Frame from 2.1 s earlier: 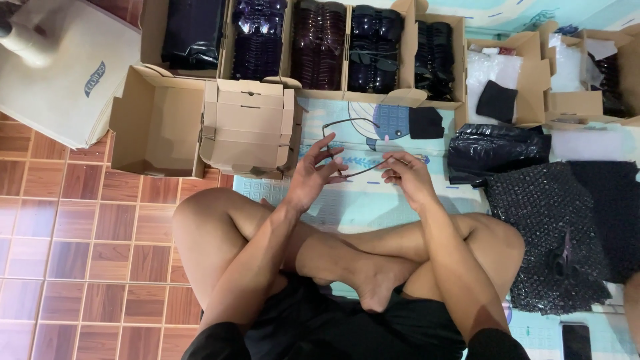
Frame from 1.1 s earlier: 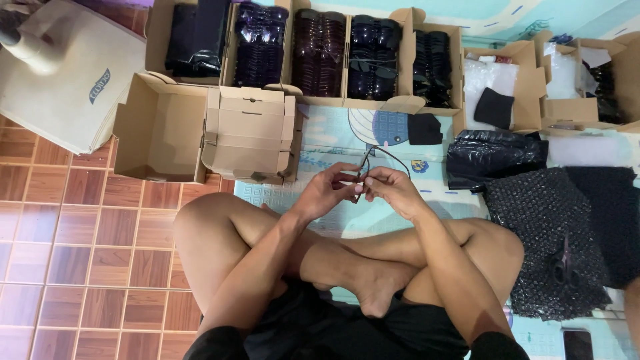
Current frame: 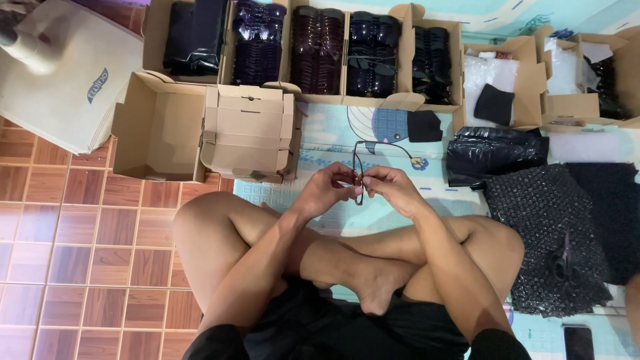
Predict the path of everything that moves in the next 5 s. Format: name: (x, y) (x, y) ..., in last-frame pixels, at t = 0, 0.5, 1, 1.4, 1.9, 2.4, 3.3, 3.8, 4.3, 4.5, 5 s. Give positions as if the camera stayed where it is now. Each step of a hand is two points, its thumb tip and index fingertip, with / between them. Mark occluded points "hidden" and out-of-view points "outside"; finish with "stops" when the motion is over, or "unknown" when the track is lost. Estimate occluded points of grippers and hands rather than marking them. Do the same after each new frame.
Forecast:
thin-framed tinted sunglasses: (358, 173) (328, 152) (354, 168) (346, 161) (336, 153) (355, 170) (339, 155) (355, 169) (331, 151) (334, 158) (381, 199)
left hand: (361, 191)/(356, 176) (340, 164)/(331, 156) (358, 183)/(353, 170) (354, 174)/(348, 161) (343, 163)/(338, 154) (360, 184)/(356, 171) (348, 167)/(342, 157) (361, 185)/(357, 170) (343, 162)/(332, 155) (339, 154)/(338, 161) (347, 177)/(342, 195)
right hand: (364, 180)/(361, 178) (371, 170)/(370, 168) (365, 175)/(362, 176) (367, 176)/(364, 170) (373, 176)/(371, 171) (365, 179)/(361, 175) (371, 173)/(367, 169) (366, 178)/(364, 176) (370, 173)/(368, 169) (374, 169)/(372, 166) (393, 159)/(375, 159)

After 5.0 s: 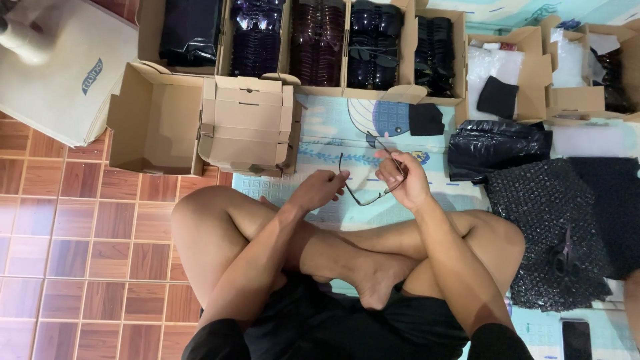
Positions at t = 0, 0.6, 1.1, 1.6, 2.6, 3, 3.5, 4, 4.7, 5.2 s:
thin-framed tinted sunglasses: (382, 193) (368, 177) (372, 177) (366, 183) (361, 187) (369, 182) (371, 177) (356, 186) (364, 168) (355, 185)
left hand: (348, 171)/(342, 189) (341, 164)/(344, 164) (360, 182)/(360, 178) (362, 192)/(361, 182) (355, 183)/(357, 188) (350, 173)/(354, 175) (351, 167)/(353, 170) (351, 181)/(355, 186) (329, 150)/(333, 152) (352, 179)/(355, 182)
right hand: (394, 152)/(376, 152) (400, 142)/(391, 152) (383, 153)/(377, 155) (381, 153)/(377, 151) (370, 162)/(367, 158) (381, 155)/(378, 155) (387, 151)/(382, 153) (371, 161)/(369, 157) (387, 151)/(385, 155) (372, 160)/(371, 157)

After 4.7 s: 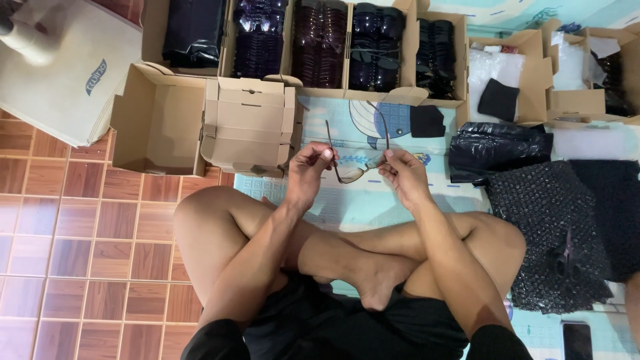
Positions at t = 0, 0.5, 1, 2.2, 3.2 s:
thin-framed tinted sunglasses: (365, 169) (356, 185) (362, 178) (356, 188) (345, 168)
left hand: (330, 150)/(334, 153) (353, 180)/(356, 183) (349, 167)/(354, 171) (353, 185)/(356, 189) (304, 143)/(313, 143)
right hand: (388, 152)/(386, 156) (373, 161)/(371, 159) (382, 156)/(379, 156) (370, 163)/(369, 164) (375, 168)/(371, 154)

